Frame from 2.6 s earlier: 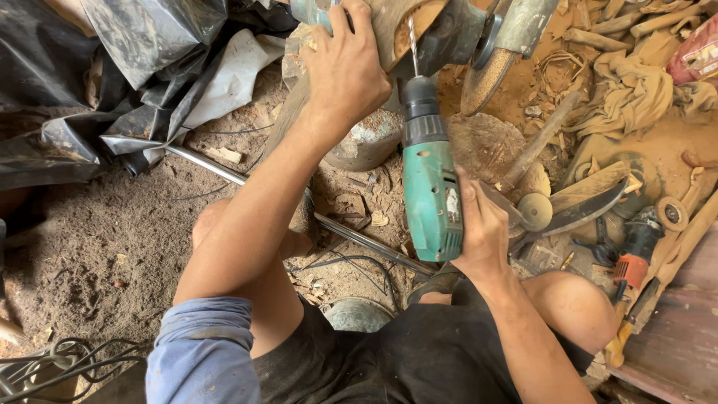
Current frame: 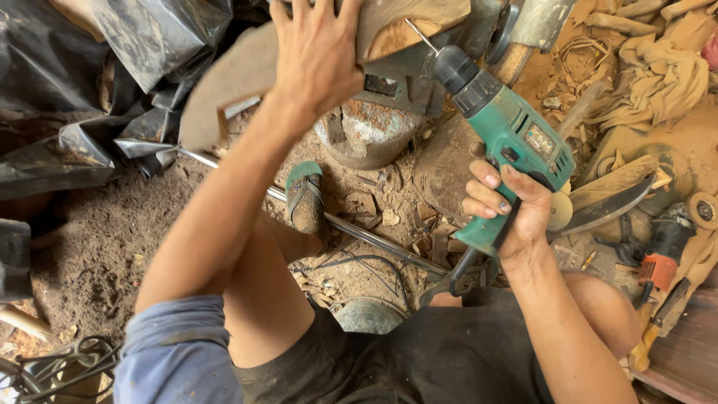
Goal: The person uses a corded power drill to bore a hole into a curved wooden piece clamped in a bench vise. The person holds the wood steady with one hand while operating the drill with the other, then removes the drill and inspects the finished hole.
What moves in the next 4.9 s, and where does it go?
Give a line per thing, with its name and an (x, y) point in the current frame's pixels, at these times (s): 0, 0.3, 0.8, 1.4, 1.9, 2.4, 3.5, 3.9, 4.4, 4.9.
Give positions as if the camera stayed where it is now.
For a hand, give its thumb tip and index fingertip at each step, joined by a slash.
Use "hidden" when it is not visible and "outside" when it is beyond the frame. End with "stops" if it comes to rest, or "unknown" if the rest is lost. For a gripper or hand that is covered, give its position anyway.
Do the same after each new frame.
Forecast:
green corded power drill: (512, 137) (518, 138) (497, 130) (462, 194) (438, 176) (436, 164) (511, 190) (530, 171) (530, 143) (507, 136)
curved wooden piece: hidden (324, 68) (338, 61) (316, 59) (314, 62) (311, 57) (310, 61) (309, 58) (304, 50) (324, 65)
right hand: (515, 171)/(480, 150) (509, 174)/(479, 152) (464, 179)/(453, 150) (463, 218)/(496, 173) (454, 207)/(469, 155) (460, 190)/(472, 142) (476, 224)/(491, 198) (490, 214)/(494, 184) (517, 181)/(486, 160) (472, 182)/(465, 152)

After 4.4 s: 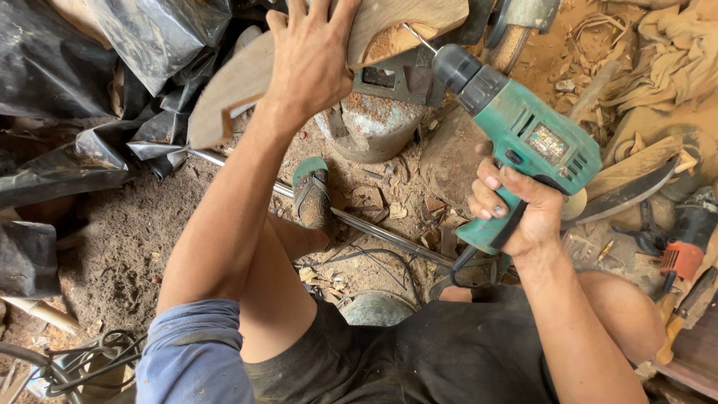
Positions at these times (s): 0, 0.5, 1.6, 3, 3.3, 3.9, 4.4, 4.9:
green corded power drill: (526, 134) (500, 128) (506, 140) (510, 114) (594, 142) (588, 132) (531, 131) (503, 152)
curved wooden piece: (292, 50) (312, 65) (283, 73) (296, 60) (276, 54) outside outside outside
left hand: (327, 65)/outside (368, 62)/outside (335, 63)/outside (350, 57)/outside outside (342, 52)/(353, 50) outside (265, 40)/outside
right hand: (513, 175)/(481, 153) (465, 178)/(458, 146) (466, 188)/(470, 158) (488, 161)/(467, 131) (534, 195)/(534, 142) (533, 182)/(536, 134) (485, 182)/(488, 129) (466, 200)/(473, 177)

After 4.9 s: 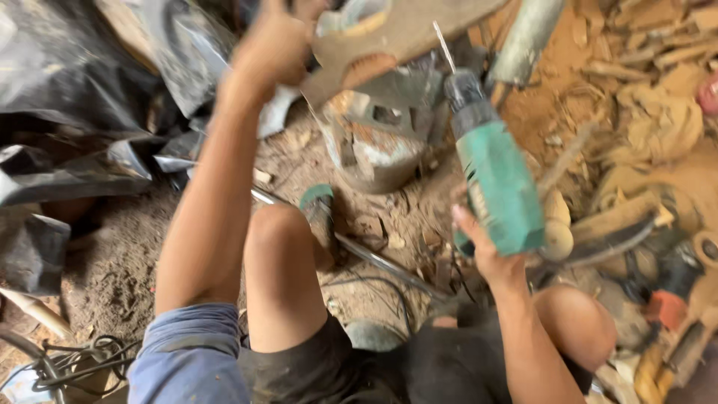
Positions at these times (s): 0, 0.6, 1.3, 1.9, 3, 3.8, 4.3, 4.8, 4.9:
green corded power drill: (494, 174) (420, 206) (411, 191) (425, 175) (422, 192) (414, 167) (504, 178) (507, 157) (506, 158)
curved wooden piece: (424, 20) (432, 32) (403, 45) (416, 41) (391, 45) (385, 47) (384, 50) (372, 55) (370, 55)
left hand: (304, 68)/(334, 3) (371, 49)/(375, 50) (377, 48)/(373, 40) (373, 43)/(375, 41) (370, 36)/(370, 26) (366, 38)/(369, 29) (356, 39)/(362, 45) (357, 46)/(353, 50) (356, 45)/(353, 50)
right hand: (460, 213)/(468, 194) (422, 241)/(447, 191) (443, 209)/(444, 173) (463, 187)/(455, 153) (442, 223)/(449, 170) (452, 184)/(444, 145) (476, 216)/(474, 184) (491, 191)/(475, 172) (493, 189)/(473, 170)

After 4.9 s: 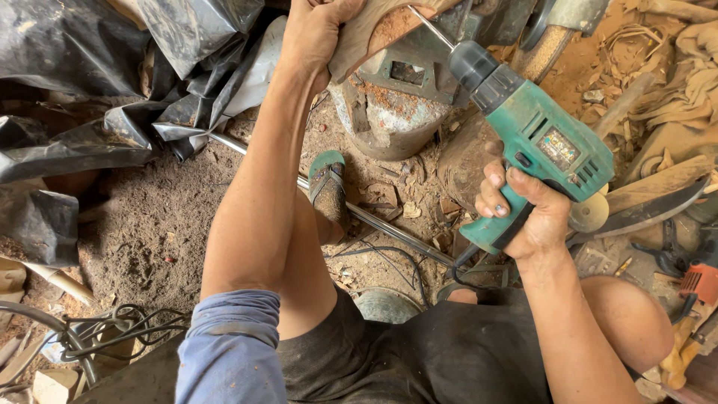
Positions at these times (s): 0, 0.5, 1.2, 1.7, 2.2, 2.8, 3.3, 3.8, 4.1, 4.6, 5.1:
green corded power drill: (540, 134) (510, 111) (512, 126) (467, 163) (442, 173) (426, 169) (438, 145) (439, 151) (444, 159) (435, 156) (420, 164)
curved wooden piece: (376, 10) (392, 5) outside (381, 0) (383, 10) (384, 11) (379, 4) (415, 1) outside outside outside
left hand: outside/(355, 5) outside (384, 6)/(376, 15) outside/(347, 7) outside/(349, 9) outside/(349, 2) outside (358, 1)/outside (369, 1)/outside outside outside/(329, 4)
right hand: (522, 171)/(498, 147) (502, 148)/(474, 131) (485, 168)/(464, 142) (458, 204)/(476, 167) (457, 190)/(468, 143) (458, 183)/(461, 144) (481, 151)/(475, 117) (482, 162)/(476, 129) (483, 185)/(479, 139) (452, 191)/(464, 135) (426, 210)/(441, 145)

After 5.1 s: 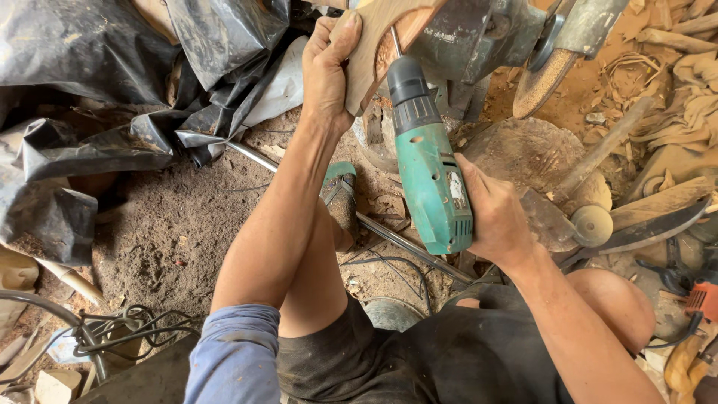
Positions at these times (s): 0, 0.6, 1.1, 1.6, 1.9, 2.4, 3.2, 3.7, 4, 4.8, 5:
green corded power drill: (432, 172) (428, 173) (493, 153) (480, 153) (474, 162) (468, 179) (493, 142) (487, 143) (521, 169) (515, 172) (537, 175)
curved wooden piece: (395, 9) (396, 2) outside outside outside (373, 5) (400, 1) outside outside outside outside
left hand: (351, 15)/(353, 26) (349, 16)/(351, 30) (369, 19)/(383, 24) (354, 13)/(380, 23) (350, 15)/(380, 18) (343, 10)/(379, 12) (368, 10)/(393, 12) (370, 8)/(384, 30) outside (413, 54)/(380, 22) (417, 26)/outside
right hand: (436, 215)/(452, 154) (432, 218)/(445, 158) (478, 193)/(445, 159) (441, 198)/(439, 172) (433, 207)/(436, 179) (427, 219)/(432, 190) (451, 188)/(451, 162) (448, 188)/(448, 156) (480, 215)/(485, 167) (478, 213)/(491, 173) (496, 214)/(511, 175)

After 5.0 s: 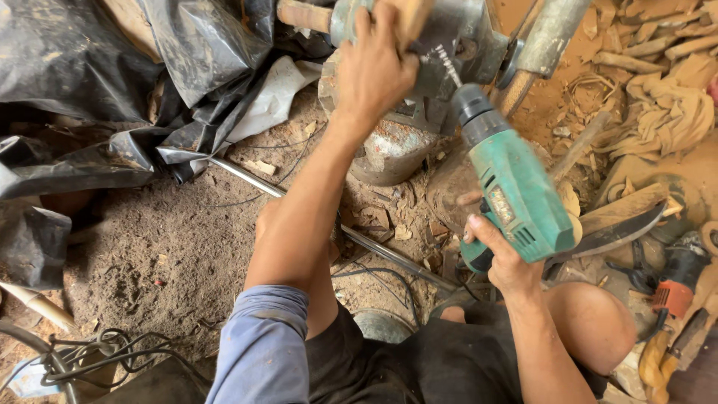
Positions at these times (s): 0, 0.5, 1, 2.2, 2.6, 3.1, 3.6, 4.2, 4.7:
green corded power drill: (512, 182) (503, 198) (491, 194) (425, 195) (437, 197) (432, 177) (440, 169) (500, 157) (493, 150)
curved wooden piece: (408, 13) (292, 91) (336, 125) (329, 134) (329, 132) (323, 130) (322, 129) (319, 124) (330, 127)
left hand: (401, 48)/(383, 1) (347, 77)/(354, 73) (431, 134)/(418, 118) (352, 123)/(371, 63) (350, 124)/(370, 61) (348, 124)/(372, 61) (351, 133)/(373, 61) (352, 128)/(374, 61) (358, 126)/(387, 63)
right hand: (476, 218)/(489, 182) (468, 227)/(471, 207) (462, 225)/(478, 206) (455, 217)/(454, 175) (465, 213)/(464, 174) (448, 197)/(456, 158) (453, 210)/(463, 152) (472, 209)/(478, 182) (488, 176)/(465, 167)

